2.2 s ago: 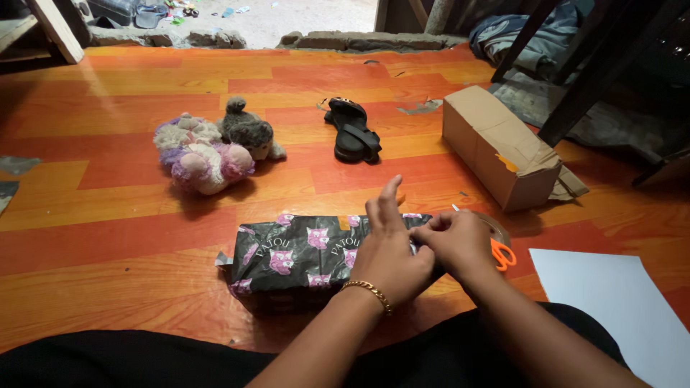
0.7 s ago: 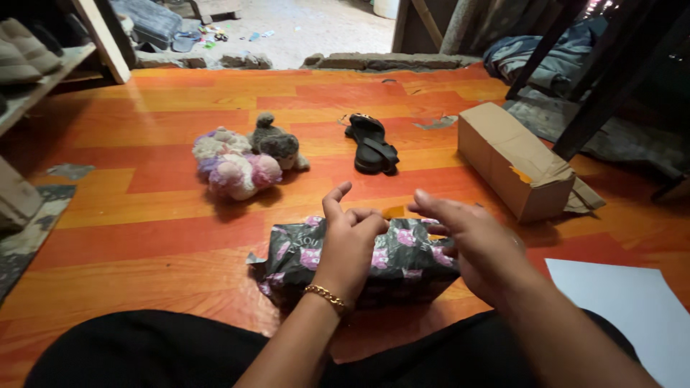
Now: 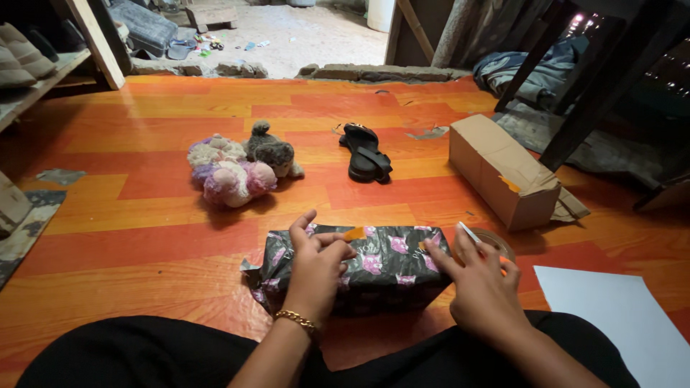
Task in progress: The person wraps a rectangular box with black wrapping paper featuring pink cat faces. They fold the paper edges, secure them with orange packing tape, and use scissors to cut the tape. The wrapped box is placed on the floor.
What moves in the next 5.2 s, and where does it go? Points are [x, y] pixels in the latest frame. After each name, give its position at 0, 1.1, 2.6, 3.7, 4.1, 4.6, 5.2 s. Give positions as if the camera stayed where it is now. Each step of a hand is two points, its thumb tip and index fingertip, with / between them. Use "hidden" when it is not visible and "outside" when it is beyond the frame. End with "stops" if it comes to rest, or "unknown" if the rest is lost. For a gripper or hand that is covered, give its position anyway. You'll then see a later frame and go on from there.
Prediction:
box wrapped in black paper with pink cat faces: [358, 267] [358, 267] [372, 270] [375, 265] stops
small strip of orange tape: [354, 234] [326, 249] [308, 233] hidden hidden hidden hidden
left hand: [346, 245]/[320, 214] [315, 255]/[293, 216] [293, 262]/[275, 254] [294, 246]/[287, 261] [299, 248]/[289, 256] [299, 251]/[288, 256] [295, 249]/[266, 243]
right hand: [472, 299]/[427, 242] [333, 250]/[336, 247] [314, 256]/[310, 236] [305, 245]/[313, 254] [304, 244]/[313, 249] [308, 247]/[318, 251] [301, 248]/[315, 251]

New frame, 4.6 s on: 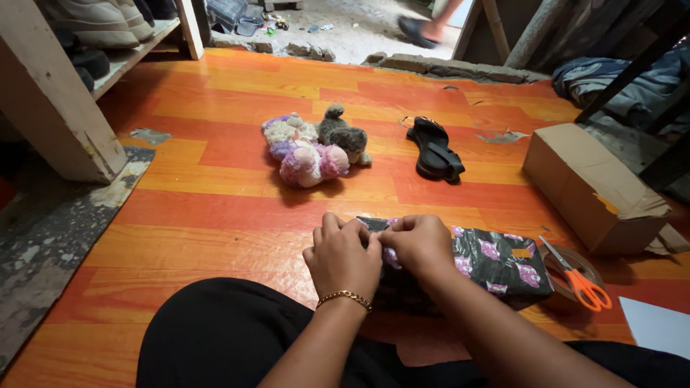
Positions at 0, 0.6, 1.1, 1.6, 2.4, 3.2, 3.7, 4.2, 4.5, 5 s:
box wrapped in black paper with pink cat faces: [455, 265] [454, 263] [456, 264] [451, 266] [424, 271] [448, 238] [440, 251] [444, 245] [441, 248] [453, 251]
small strip of orange tape: hidden hidden hidden [382, 235] [355, 241] hidden hidden hidden hidden hidden
left hand: [376, 238]/[364, 241] [370, 235]/[341, 225] [373, 235]/[347, 229] [359, 226]/[347, 228] [349, 216]/[369, 241] [372, 213]/[378, 212] [381, 233]/[388, 227] [389, 258]/[368, 187] [387, 264]/[379, 214] [400, 236]/[366, 186]
right hand: [381, 236]/[390, 241] [376, 235]/[390, 240] [382, 238]/[411, 236] [444, 222]/[457, 230] [512, 240]/[475, 272] [553, 259]/[518, 252] [529, 274]/[507, 255] [511, 280]/[500, 259] [502, 288]/[493, 265] [593, 223]/[544, 241]

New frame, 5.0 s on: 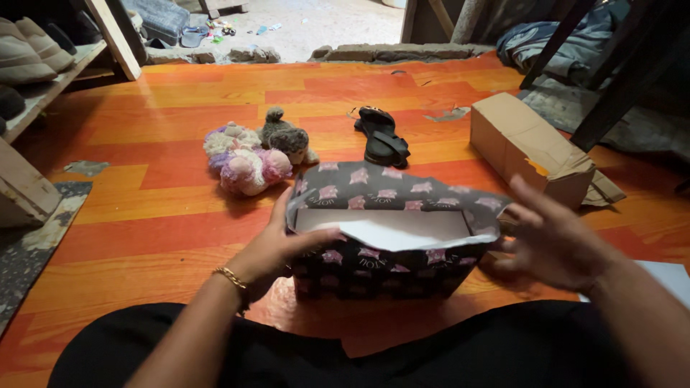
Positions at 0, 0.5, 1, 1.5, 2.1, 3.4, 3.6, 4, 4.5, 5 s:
left hand: [329, 228]/[300, 183] [281, 192]/[284, 185] [306, 179]/[276, 196] [294, 185]/[275, 194] [283, 189]/[281, 193] [320, 279]/[304, 244] [318, 262]/[305, 242] [325, 258]/[303, 218] [316, 269]/[292, 228] [305, 259]/[282, 256]
right hand: [509, 187]/[478, 211] [501, 207]/[495, 194] [487, 189]/[509, 185] [495, 201]/[495, 204] [503, 194]/[502, 197] [457, 275]/[451, 250] [461, 257]/[459, 234] [457, 259]/[456, 239] [467, 261]/[473, 235] [476, 268]/[475, 269]

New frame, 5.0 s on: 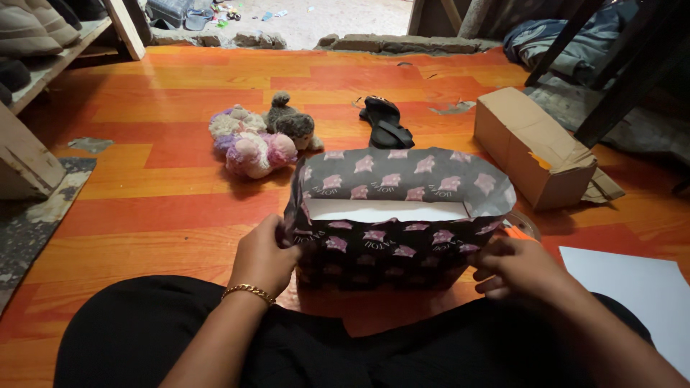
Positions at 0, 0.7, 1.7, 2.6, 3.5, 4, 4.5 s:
box wrapped in black paper with pink cat faces: [394, 224] [389, 224] [404, 220] [398, 225] [387, 224] [391, 220] [403, 159]
left hand: [311, 246]/[287, 242] [305, 241]/[290, 236] [311, 237]/[293, 233] [317, 156]/[313, 153] [270, 202]/[275, 176] [304, 275]/[331, 232] [300, 128]/[336, 166]
right hand: [478, 259]/[477, 260] [393, 221]/[409, 190] [304, 209]/[319, 206] [500, 184]/[500, 177] [507, 214]/[495, 176] [461, 248]/[454, 212] [487, 158]/[459, 173]

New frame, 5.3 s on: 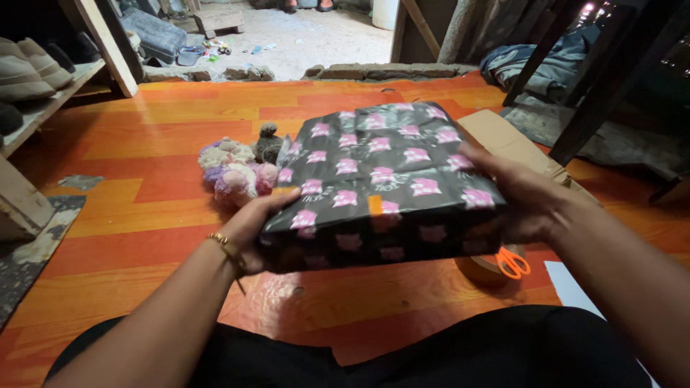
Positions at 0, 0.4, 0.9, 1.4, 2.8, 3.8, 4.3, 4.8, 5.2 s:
box wrapped in black paper with pink cat faces: [383, 185] [397, 177] [389, 190] [386, 191] [392, 205] [400, 202] [403, 183] [412, 171] [398, 176]
small strip of orange tape: hidden hidden hidden hidden [331, 272] [348, 265] [347, 272] hidden hidden
left hand: [300, 183]/[322, 205] [287, 179]/[296, 173] [366, 219]/[326, 233] [324, 188]/[288, 237] [316, 216]/[341, 231] [326, 217]/[353, 224] [320, 208]/[349, 207] [279, 130]/[331, 163] [257, 133]/[328, 173]
right hand: [462, 152]/[438, 187] [474, 189]/[448, 192] [461, 217]/[439, 210] [456, 214]/[437, 210] [491, 154]/[477, 137] [537, 139]/[482, 154] [502, 180]/[469, 166] [526, 190]/[484, 206] [506, 199]/[474, 209]

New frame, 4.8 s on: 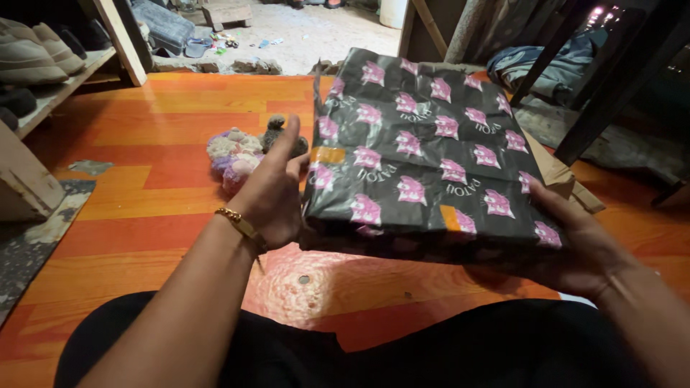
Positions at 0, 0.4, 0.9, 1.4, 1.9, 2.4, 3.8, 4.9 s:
box wrapped in black paper with pink cat faces: [423, 162] [408, 167] [357, 169] [383, 149] [450, 148] [391, 203] [371, 254] [371, 254]
left hand: [293, 116]/[342, 152] [271, 118]/[339, 161] [262, 184]/[292, 204] [269, 158]/[280, 153] [318, 127]/[338, 97] [315, 175]/[338, 202] [271, 211]/[256, 220] [422, 215]/[412, 229]
right hand: [537, 185]/[493, 200] [517, 193]/[483, 202] [411, 198]/[446, 164] [449, 231]/[478, 149] [529, 221]/[499, 198] [472, 209]/[452, 227] [451, 207]/[454, 207] [587, 257]/[586, 261]

